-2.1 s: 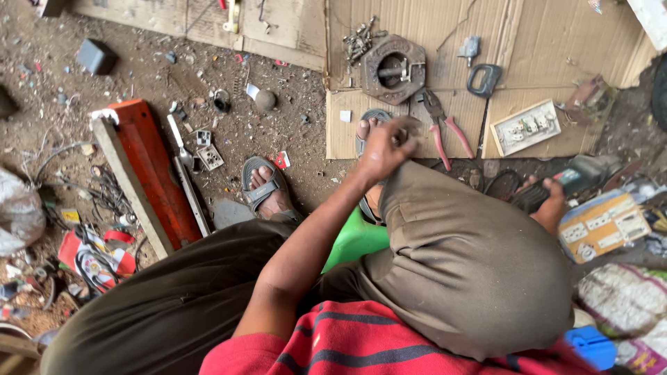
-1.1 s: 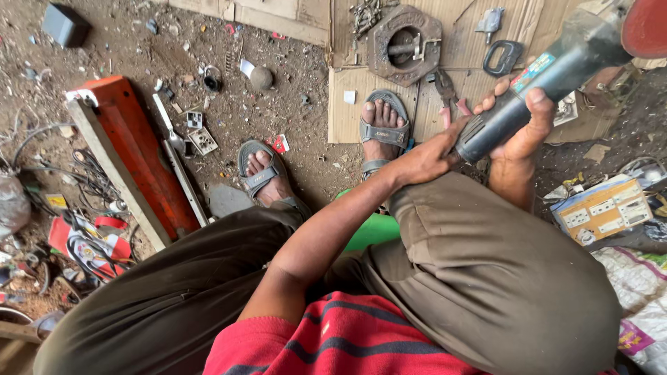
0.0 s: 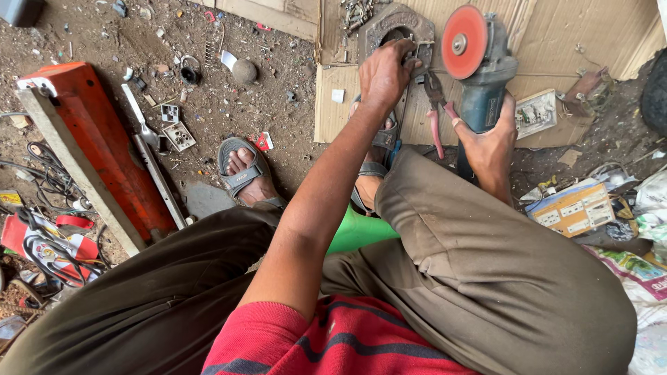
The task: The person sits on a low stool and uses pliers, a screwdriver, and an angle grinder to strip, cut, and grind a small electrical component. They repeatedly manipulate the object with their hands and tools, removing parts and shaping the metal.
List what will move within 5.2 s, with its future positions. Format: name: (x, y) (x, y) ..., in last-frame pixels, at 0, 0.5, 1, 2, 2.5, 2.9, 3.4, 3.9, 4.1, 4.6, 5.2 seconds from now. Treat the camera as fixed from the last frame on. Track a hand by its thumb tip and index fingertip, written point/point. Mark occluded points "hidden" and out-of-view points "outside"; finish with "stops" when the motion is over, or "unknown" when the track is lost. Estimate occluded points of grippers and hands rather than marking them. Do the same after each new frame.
angle grinder with red disc: (483, 92) (475, 92) (474, 92) (471, 94) (472, 95) (472, 97) (493, 102) (492, 105) (489, 103) (478, 93) (474, 90)
left hand: (416, 63)/(412, 44) (422, 63)/(414, 43) (422, 62)/(413, 45) (421, 61)/(414, 46) (415, 58)/(412, 45) (418, 59)/(413, 43) (402, 61)/(406, 41) (408, 59)/(408, 49) (408, 55)/(410, 45) (396, 57)/(408, 45) (398, 54)/(407, 43)
right hand: (453, 118)/(490, 91) (448, 119)/(480, 91) (447, 119)/(481, 91) (445, 120)/(479, 87) (446, 121)/(481, 90) (446, 125)/(480, 92) (460, 131)/(489, 105) (460, 134)/(489, 107) (459, 133)/(491, 102) (454, 124)/(492, 87) (453, 122)/(489, 86)

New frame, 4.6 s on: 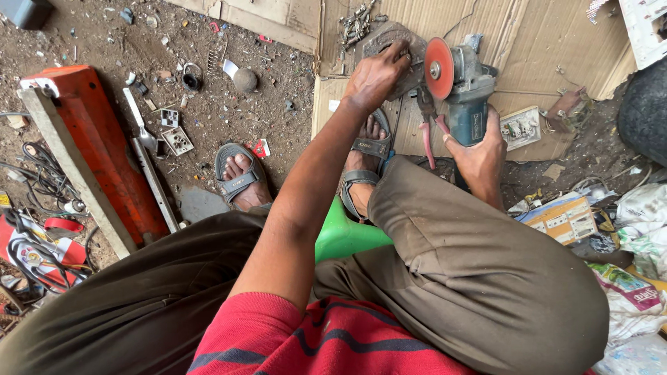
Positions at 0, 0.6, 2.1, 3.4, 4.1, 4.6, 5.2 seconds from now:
angle grinder with red disc: (468, 108) (465, 105) (460, 105) (541, 113) (557, 81) (572, 120) (579, 167)
small metal electrical component: (416, 64) (414, 62) (412, 66) (411, 45) stops
left hand: (392, 73)/(403, 61) (393, 70)/(402, 60) (393, 71)/(399, 63) (365, 71)/(365, 67) (469, 165)/(495, 164) (468, 177)/(502, 176) (392, 108)/(398, 95)
right hand: (446, 137)/(482, 103) (445, 135)/(478, 102) (436, 133)/(472, 99) (504, 136)/(534, 116) (538, 100)/(500, 103) (555, 131)/(540, 117) (568, 156)/(571, 162)

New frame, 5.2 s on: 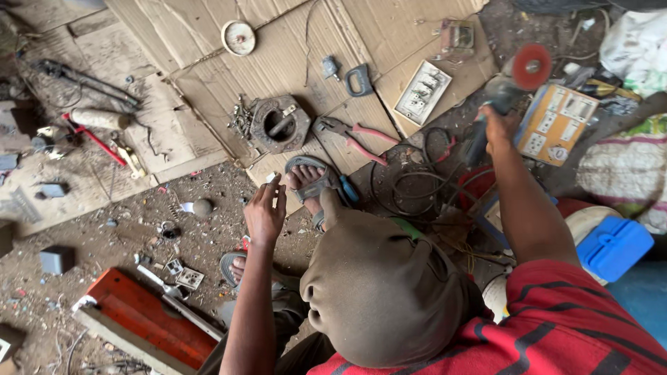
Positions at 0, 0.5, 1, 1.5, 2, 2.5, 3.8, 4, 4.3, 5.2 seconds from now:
angle grinder with red disc: (502, 99) (493, 95) (477, 112) (448, 161) stops
pink-handled pliers: (352, 133) (352, 133) (352, 133) (352, 133) (344, 144) (328, 146) (303, 144) (298, 133) (288, 131) (301, 153)
small metal electrical component: (290, 109) (290, 109) (290, 109) (290, 109) (290, 109) (265, 144) hidden hidden hidden (248, 146)
left hand: (282, 188)/(279, 176) (265, 165)/(259, 155) (266, 139)/(254, 130) (257, 131)/(253, 123) (239, 155)/(244, 151) (218, 179)/(212, 172) (213, 165)/(212, 168) (216, 164)/(214, 163) (201, 163)/(215, 164) (217, 172)/(227, 169)
right hand: (481, 100)/(494, 99) (472, 89)/(508, 98) (455, 112)/(486, 107) (386, 146)/(388, 132) (344, 173)/(337, 152) (314, 191)/(309, 183) (279, 182)/(289, 179) (275, 173)/(287, 170) (269, 166)/(278, 158) (279, 201)/(271, 191)

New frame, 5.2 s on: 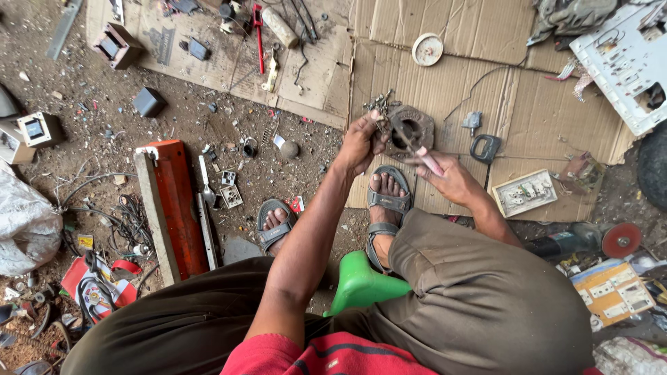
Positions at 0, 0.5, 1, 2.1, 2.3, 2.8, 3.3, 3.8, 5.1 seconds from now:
pink-handled pliers: (420, 152) (417, 158) (418, 162) (438, 167) (445, 165) (409, 166) (375, 174) (390, 184) hidden
small metal electrical component: (377, 117) (387, 122) (385, 126) (405, 132) (409, 137) hidden hidden hidden (472, 230)
left hand: (373, 114)/(383, 118) (380, 115)/(390, 126) (375, 117)/(384, 131) (388, 121)/(400, 140) (384, 123)/(391, 145) (281, 105)/(299, 105) (263, 113)/(284, 122) (322, 115)/(338, 116) (440, 286)/(443, 254)
right hand: (414, 170)/(407, 159) (416, 177)/(407, 180) (414, 180)/(411, 185) (435, 186)/(435, 169) (447, 177)/(446, 167) (418, 185)/(415, 169) (393, 194)/(381, 173) (419, 194)/(413, 176) (475, 289)/(481, 282)

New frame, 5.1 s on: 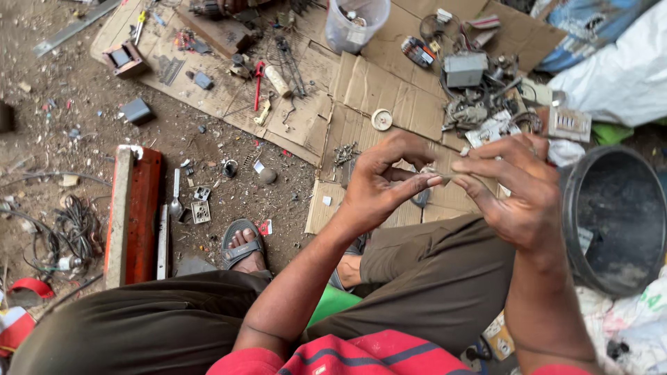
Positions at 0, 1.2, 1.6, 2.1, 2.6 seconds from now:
small metal electrical component: (438, 175) (438, 169) (433, 170) (438, 173) (434, 148)
left hand: (433, 181)/(436, 158) (423, 163)/(422, 135) (422, 165)/(427, 146) (425, 171)/(433, 154) (423, 163)/(418, 137)
right hand: (455, 176)/(462, 160) (448, 181)/(461, 173) (444, 184)/(449, 175) (445, 183)/(453, 172) (438, 158)/(442, 154)

